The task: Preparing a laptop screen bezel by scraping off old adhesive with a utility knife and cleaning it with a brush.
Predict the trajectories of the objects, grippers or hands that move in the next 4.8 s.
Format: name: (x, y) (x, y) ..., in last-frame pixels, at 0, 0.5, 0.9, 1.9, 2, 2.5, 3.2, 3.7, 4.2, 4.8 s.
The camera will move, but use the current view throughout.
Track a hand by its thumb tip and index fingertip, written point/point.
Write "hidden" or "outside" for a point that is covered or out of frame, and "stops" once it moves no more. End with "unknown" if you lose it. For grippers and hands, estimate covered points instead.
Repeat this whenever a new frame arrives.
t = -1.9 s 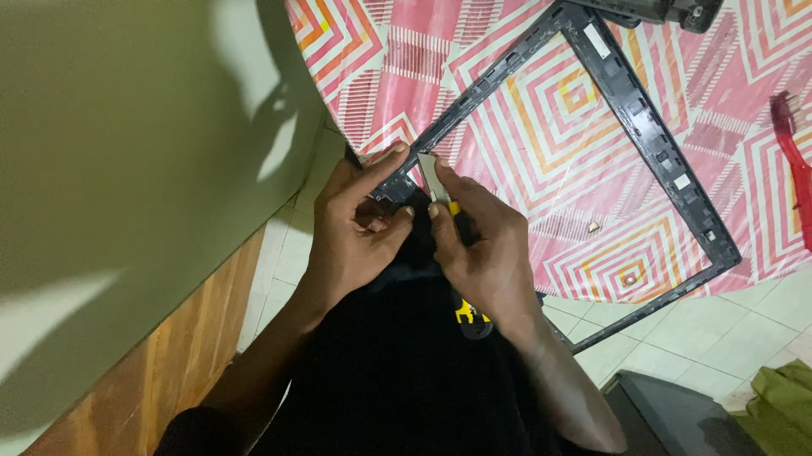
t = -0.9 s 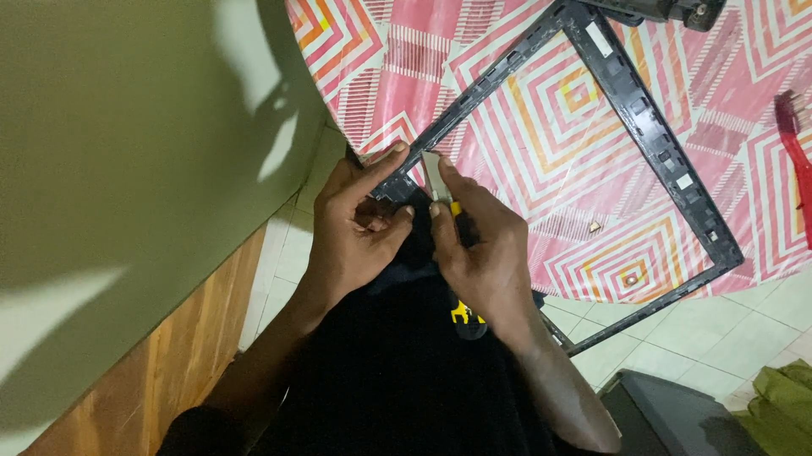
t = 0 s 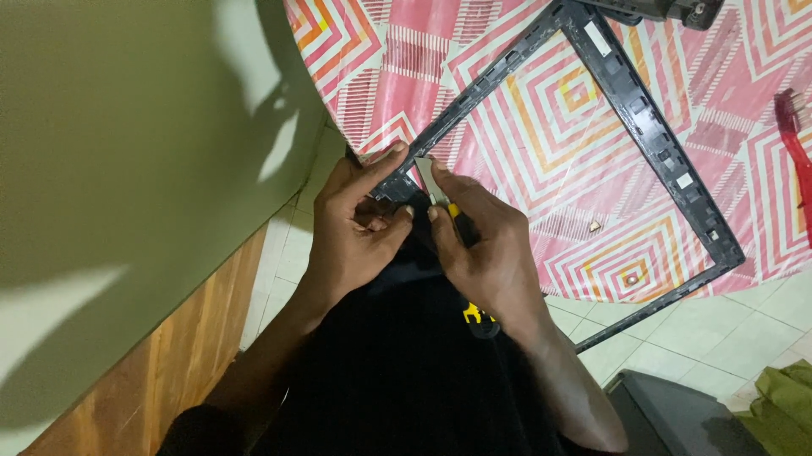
black laptop screen bezel: (652, 130) (652, 133) (652, 133) (648, 133) (651, 132) (652, 131) (665, 140) (662, 141) (667, 154) (648, 153)
yellow and black utility knife: (461, 228) (464, 228) (461, 229) (462, 230) (461, 228) (462, 227) (505, 213) (543, 177) (553, 176) outside
left hand: (406, 209)/(404, 145) (407, 208)/(403, 144) (405, 209)/(402, 145) (406, 206)/(403, 142) (404, 207)/(402, 144) (405, 208)/(403, 144) (412, 178)/(413, 149) (419, 151)/(415, 139) (434, 166)/(425, 138) (416, 169)/(411, 157)
right hand: (436, 210)/(430, 166) (438, 211)/(436, 164) (434, 209)/(429, 163) (442, 209)/(440, 163) (441, 211)/(442, 163) (437, 209)/(432, 163) (501, 195)/(510, 151) (517, 172)/(542, 104) (547, 174)/(559, 113) outside

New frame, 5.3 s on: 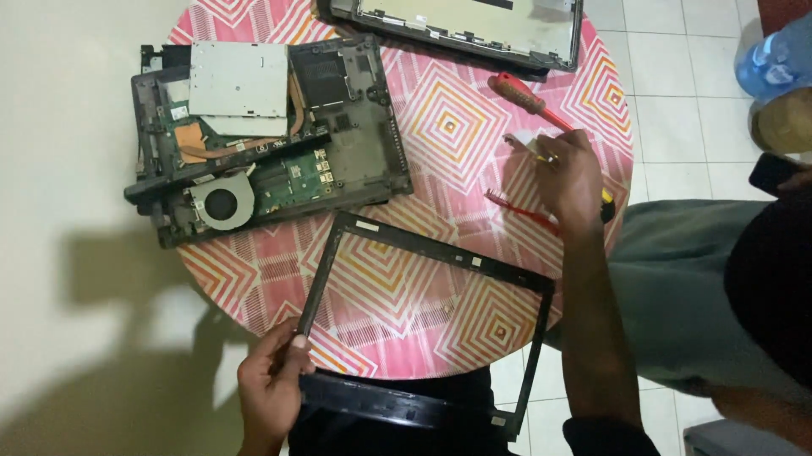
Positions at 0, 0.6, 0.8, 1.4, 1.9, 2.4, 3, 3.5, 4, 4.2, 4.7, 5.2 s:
black laptop screen bezel: (445, 253) (415, 234) (386, 214) (373, 167) (381, 144) (260, 41) (255, 54) (290, 204) stops
laptop lid with silver foil lining: (463, 23) (463, 23) (463, 23) (463, 23) (463, 23) (463, 23) (463, 23) outside outside outside (526, 7) (473, 332)
left hand: (299, 341)/(303, 320) (257, 341)/(255, 323) (236, 338)/(233, 318) (230, 305)/(229, 287) (241, 316)/(233, 286) (175, 330)/(146, 300) (292, 309)/(287, 281) (299, 302)/(296, 285) (302, 301)/(297, 283) (300, 302)/(299, 283) (304, 304)/(299, 287) (271, 249)/(288, 202)
right hand: (543, 155)/(535, 144) (544, 161)/(545, 143) (544, 162)/(550, 140) (520, 295)/(524, 266) (527, 273)/(532, 246) (419, 162)/(420, 136) (395, 139)/(408, 110) (573, 33)/(597, 34) (552, 59)/(573, 45) (587, 17)/(600, 33) (652, 75)/(664, 99) (607, 337)/(589, 332)

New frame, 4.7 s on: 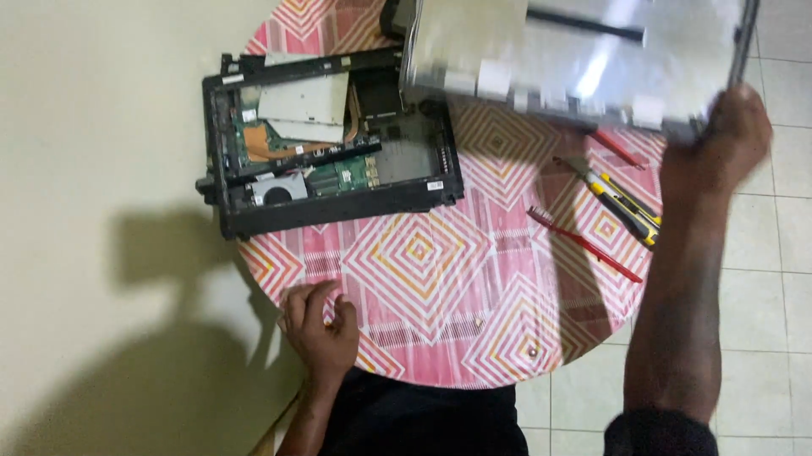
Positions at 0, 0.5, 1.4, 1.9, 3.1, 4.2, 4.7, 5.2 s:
laptop lid with silver foil lining: (584, 32) (503, 346) (447, 330) (434, 311) (435, 292) (428, 284) (417, 273) (407, 278)
red toothbrush: (585, 244) (585, 244) (585, 244) (585, 244) (585, 244) (452, 291) (437, 292) (439, 285)
left hand: (341, 300)/(337, 283) (315, 246)/(335, 203) (320, 248)/(315, 235) (357, 276)/(353, 264) (368, 274)/(357, 262) (377, 275)/(355, 262) (380, 273)/(355, 262) (347, 269)/(354, 262)
right hand: (715, 102)/(727, 127) (643, 370)/(624, 363) (580, 363)/(572, 366) (561, 341)/(565, 335) (506, 260)/(508, 244) (464, 329)/(456, 296) (451, 331)/(446, 301) (449, 323)/(445, 290)

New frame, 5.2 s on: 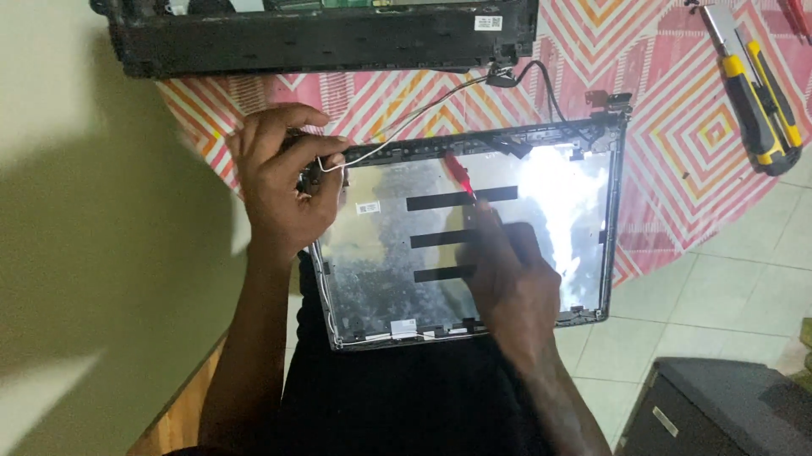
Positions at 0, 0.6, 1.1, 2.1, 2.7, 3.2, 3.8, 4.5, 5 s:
laptop lid with silver foil lining: (463, 237) (459, 239) (457, 244) (455, 239) (453, 236) (453, 233) (453, 241) (443, 243) (441, 245)
red toothbrush: (472, 198) (471, 183) (437, 188) (374, 180) (448, 176) (473, 175) (420, 186) (367, 198) (337, 189)
left hand: (336, 157)/(346, 147) (329, 154)/(340, 116) (307, 160)/(322, 140) (295, 144)/(316, 130) (293, 137)/(315, 124) (297, 134)/(314, 121) (291, 143)/(307, 126) (285, 143)/(298, 117) (280, 146)/(291, 119)
right hand: (472, 245)/(478, 205) (458, 243)/(456, 185) (446, 243)/(439, 189) (410, 221)/(386, 192) (434, 218)/(462, 214) (489, 233)/(482, 208) (441, 232)/(427, 199) (402, 247)/(381, 208) (369, 223)/(339, 189)

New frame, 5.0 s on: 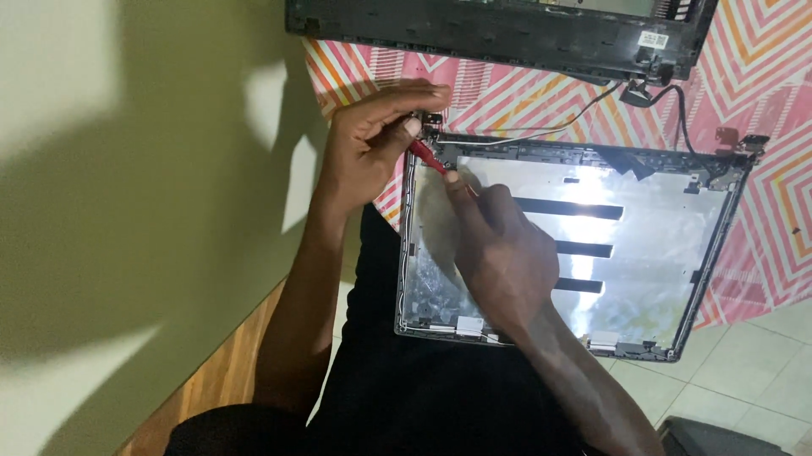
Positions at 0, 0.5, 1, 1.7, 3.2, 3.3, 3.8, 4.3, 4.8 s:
red toothbrush: (448, 175) (451, 172) (482, 187) (463, 171) (476, 173) (483, 170) (485, 178) (523, 188) (564, 182)
right hand: (467, 214)/(454, 175) (460, 208)/(460, 168) (495, 216)/(493, 187) (472, 211)/(476, 163) (494, 212)/(483, 177) (491, 179)/(493, 225) (495, 229)/(486, 186) (523, 238)/(531, 206) (565, 250)/(591, 224)

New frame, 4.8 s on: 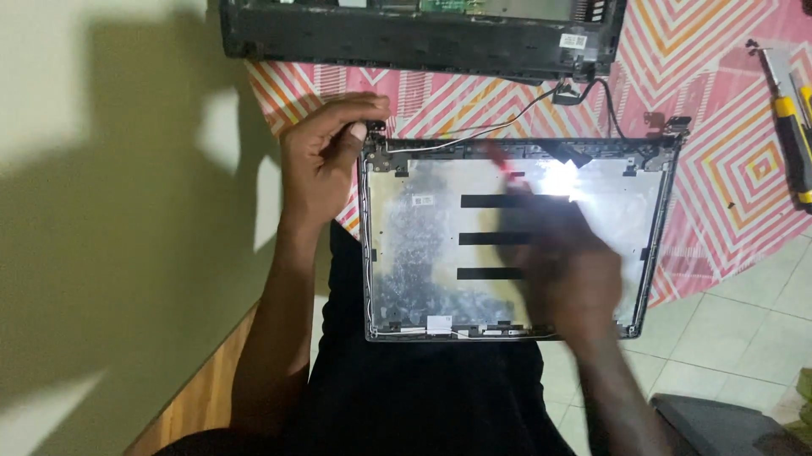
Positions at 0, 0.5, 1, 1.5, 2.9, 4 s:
red toothbrush: (515, 180) (544, 176) (546, 175) (546, 174) (421, 192) (405, 263)
right hand: (523, 244)/(544, 217) (584, 202)/(559, 197) (574, 195)/(551, 179) (581, 192)/(548, 185) (456, 237)/(429, 190) (446, 299)/(414, 263)

